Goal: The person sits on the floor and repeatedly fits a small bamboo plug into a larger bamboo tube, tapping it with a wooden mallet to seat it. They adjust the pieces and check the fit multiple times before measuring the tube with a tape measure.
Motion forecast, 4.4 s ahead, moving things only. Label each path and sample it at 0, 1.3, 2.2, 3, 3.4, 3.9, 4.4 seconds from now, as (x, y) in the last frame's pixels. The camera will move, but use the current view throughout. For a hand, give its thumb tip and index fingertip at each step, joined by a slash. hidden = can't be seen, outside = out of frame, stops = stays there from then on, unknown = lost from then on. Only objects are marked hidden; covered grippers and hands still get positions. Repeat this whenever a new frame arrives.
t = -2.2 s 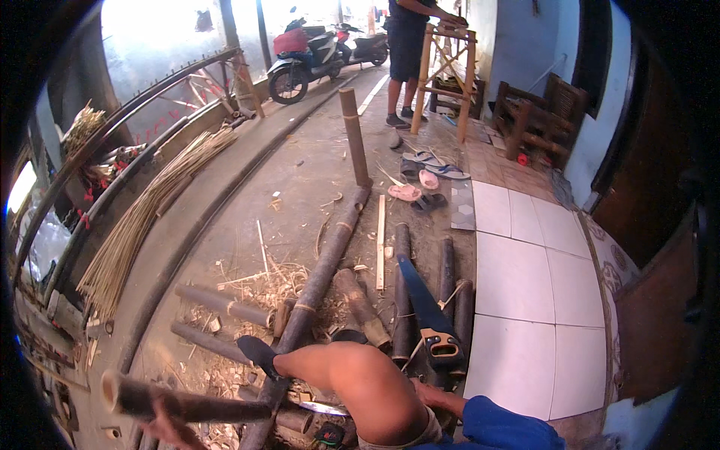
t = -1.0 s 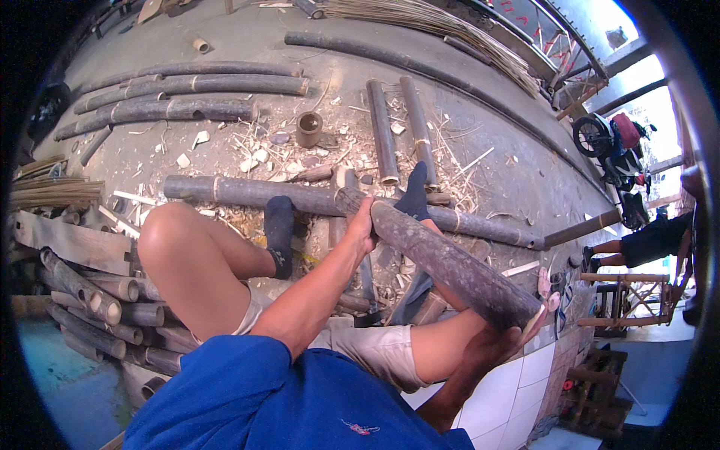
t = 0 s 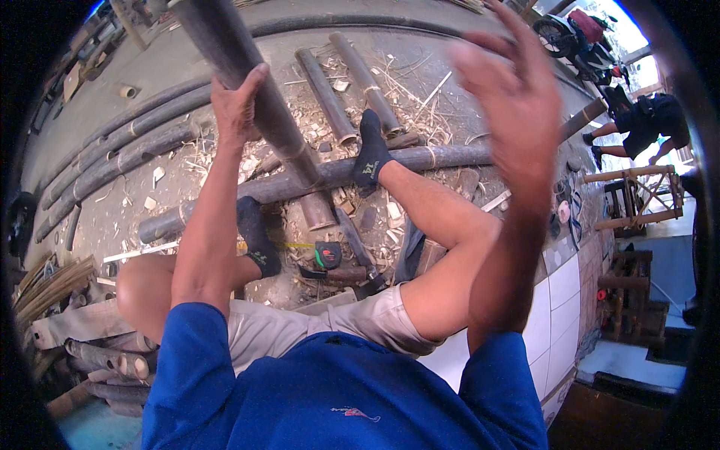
dark bamboo tube: (257, 90) (302, 79) (298, 80) (295, 76) (290, 76) (288, 85) (235, 94)
wooden club mallet: (461, 202) (519, 204) (532, 60) (498, 12) (360, 4) (448, 242) (457, 203)
left hand: (265, 67)/(243, 63) (335, 99)/(290, 74) (327, 101)/(288, 76) (324, 94)/(287, 72) (316, 95)/(283, 72) (308, 97)/(274, 77) (254, 95)/(230, 81)
right hand: (461, 51)/(486, 18) (488, 240)/(499, 223) unknown

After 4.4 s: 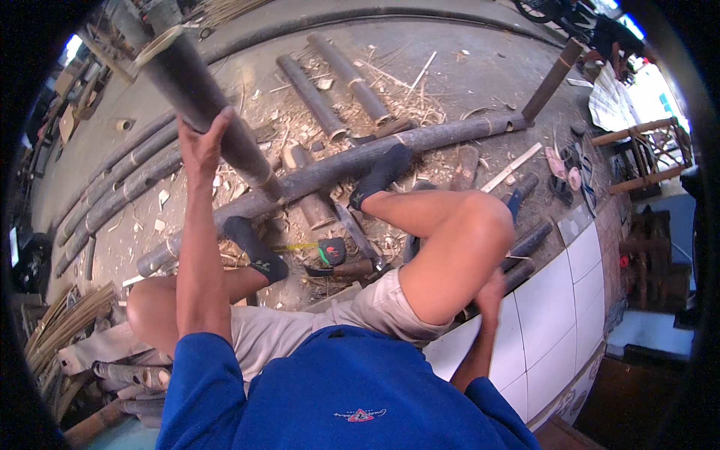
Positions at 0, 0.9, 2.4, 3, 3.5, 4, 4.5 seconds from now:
dark bamboo tube: (212, 112) (205, 127) (238, 253) (238, 241) (236, 241) (237, 242) (235, 255)
curved carving knife: (343, 270) (333, 272) (280, 172) (270, 172) (270, 168) (273, 178) (282, 181)
left hand: (228, 110)/(206, 101) (200, 92)/(175, 89) (279, 301)/(195, 277) (287, 306)/(195, 284) (285, 301)/(195, 278) (282, 297)/(195, 276) (283, 288)/(198, 264)
right hand: (481, 263)/(485, 254) (338, 277)/(341, 273) (287, 179)/(296, 182) (274, 180)/(288, 182) (276, 177)/(287, 178) (279, 184)/(290, 185) (285, 185)/(297, 186)

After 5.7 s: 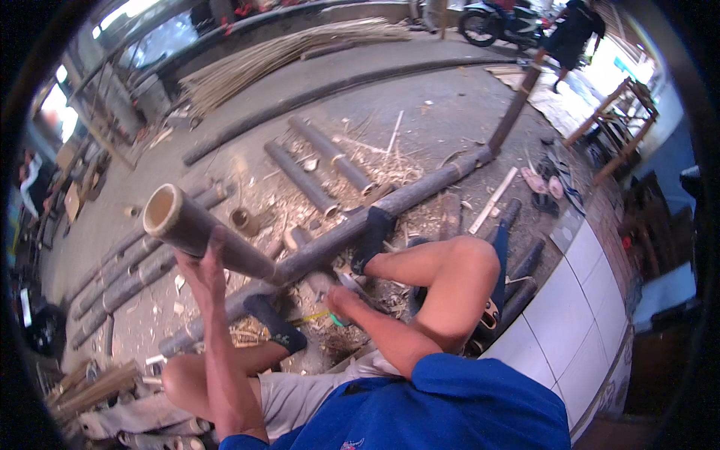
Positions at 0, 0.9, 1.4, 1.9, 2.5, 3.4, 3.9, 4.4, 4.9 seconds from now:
dark bamboo tube: (212, 236) (208, 210) (190, 244) (199, 255) (192, 257) (125, 423) outside (232, 408) (263, 405)
green and black tape measure: (340, 318) (340, 318) (340, 318) (340, 318) (340, 318) (340, 318) (345, 311) (367, 302) (392, 291)
left hand: (216, 236)/(196, 226) (226, 245)/(216, 231) (227, 247)/(216, 232) (231, 259)/(217, 242) (233, 288)/(214, 267) (89, 444)/(77, 431) (159, 435)/(160, 432) (210, 383)/(207, 385) (248, 347)/(232, 343)
right hand: (324, 298)/(332, 301) (178, 239)/(191, 181) (162, 260)/(172, 200) (157, 278)/(165, 213) (154, 287)/(159, 211) (410, 279)/(412, 271) (411, 283)/(415, 275) (427, 293)/(427, 286) (452, 317)/(450, 308)

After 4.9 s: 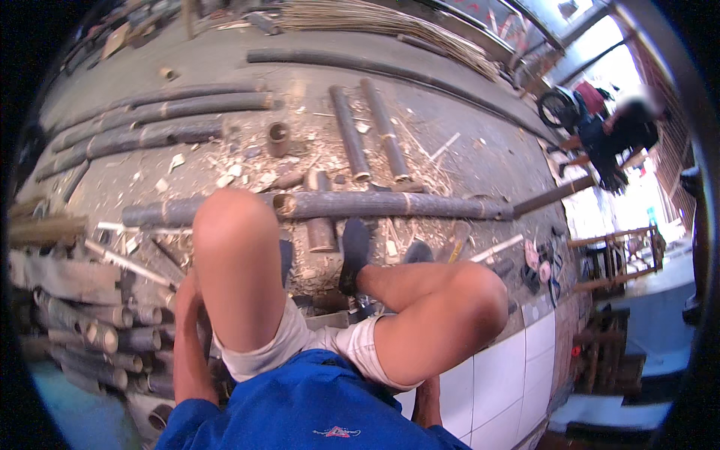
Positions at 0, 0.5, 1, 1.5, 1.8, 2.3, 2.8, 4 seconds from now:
green and black tape measure: (381, 276) (414, 277) (399, 207) (369, 196) (364, 190) (366, 193) (364, 190) (369, 202)
long bamboo pole with socket hole and end post: (343, 205) (343, 205) (317, 208) (308, 214) (310, 216) (309, 217) (307, 222) (321, 216)
left hand: (222, 258)/(204, 246) (247, 247)/(236, 213) (237, 234)/(242, 201) (275, 217)/(263, 211) (277, 220)/(263, 215) (280, 225)/(264, 217) (278, 223)/(266, 217) (315, 215)/(308, 199)
right hand: (413, 328)/(413, 320) (395, 306)/(396, 294) (401, 231)/(395, 217) (370, 216)/(360, 203) (366, 207)/(357, 196) (369, 212)/(360, 199) (374, 214)/(364, 201) (366, 221)/(359, 204)

